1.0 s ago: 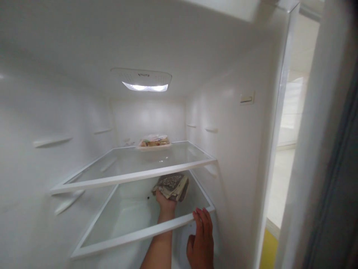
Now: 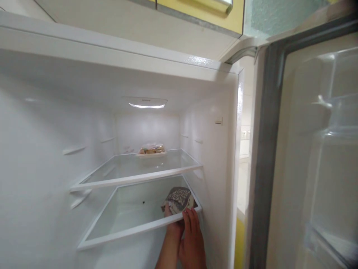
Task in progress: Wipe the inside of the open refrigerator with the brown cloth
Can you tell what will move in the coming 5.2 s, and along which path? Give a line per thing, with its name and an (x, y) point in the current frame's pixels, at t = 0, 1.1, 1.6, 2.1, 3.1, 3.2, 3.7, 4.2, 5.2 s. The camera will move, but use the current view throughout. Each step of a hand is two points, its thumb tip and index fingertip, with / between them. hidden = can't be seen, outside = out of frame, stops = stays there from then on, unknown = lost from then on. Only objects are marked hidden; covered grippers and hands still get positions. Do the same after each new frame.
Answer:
brown patterned cloth: (179, 200) (143, 237) (175, 233) (80, 239) (129, 211) (128, 206) (125, 194) (140, 204) (115, 220)
left hand: (169, 201)/(175, 198) (135, 244)/(132, 228) (171, 235)/(174, 229) outside/(98, 230) (154, 207)/(149, 198) (151, 203)/(147, 194) (142, 192)/(140, 185) (160, 205)/(158, 197) (133, 218)/(128, 207)

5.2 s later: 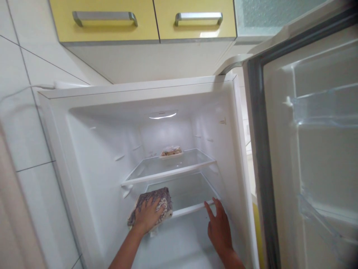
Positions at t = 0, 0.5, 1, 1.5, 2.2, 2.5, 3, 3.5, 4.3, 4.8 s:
brown patterned cloth: (152, 207) (159, 191) (194, 182) (193, 191) (152, 211) (173, 202) (201, 191) (183, 184) (160, 200) (187, 199)
left hand: (164, 205)/(159, 199) (170, 189)/(166, 185) (203, 179)/(197, 176) (205, 191)/(201, 185) (159, 214)/(157, 204) (186, 206)/(181, 198) (215, 193)/(210, 186) (190, 182)/(187, 178) (170, 203)/(167, 195) (196, 202)/(195, 192)
right hand: (217, 222)/(205, 204) (216, 220)/(205, 204) (215, 221)/(205, 204) (217, 222)/(206, 205) (220, 220)/(211, 203) (219, 217)/(218, 197) (213, 210)/(214, 191) (213, 220)/(207, 200) (210, 215)/(206, 203) (197, 193)/(199, 188)

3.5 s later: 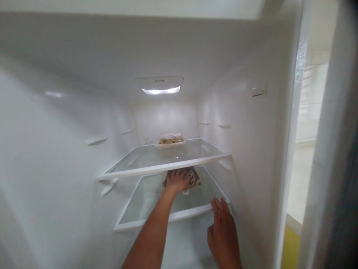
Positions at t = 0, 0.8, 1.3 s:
brown patterned cloth: (182, 179) (152, 197) (186, 198)
left hand: (191, 177)/(187, 171) (164, 202)/(161, 191) (198, 204)/(196, 190)
right hand: (218, 226)/(211, 202) (215, 221)/(209, 204) (199, 192)/(202, 186)

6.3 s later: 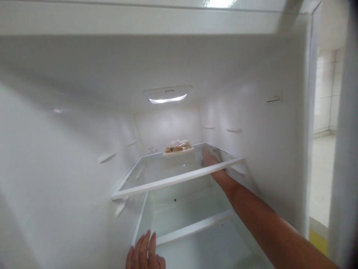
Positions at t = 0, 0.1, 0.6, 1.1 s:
brown patterned cloth: hidden hidden (242, 185) (257, 205)

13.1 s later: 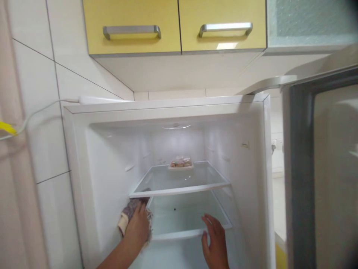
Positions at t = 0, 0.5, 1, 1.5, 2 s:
brown patterned cloth: (134, 217) (121, 250) (136, 221) (151, 193) (160, 174)
left hand: (145, 232)/(148, 218) outside/(139, 257) unknown
right hand: (208, 234)/(203, 219) (210, 182)/(207, 176) (210, 185)/(206, 181) stops

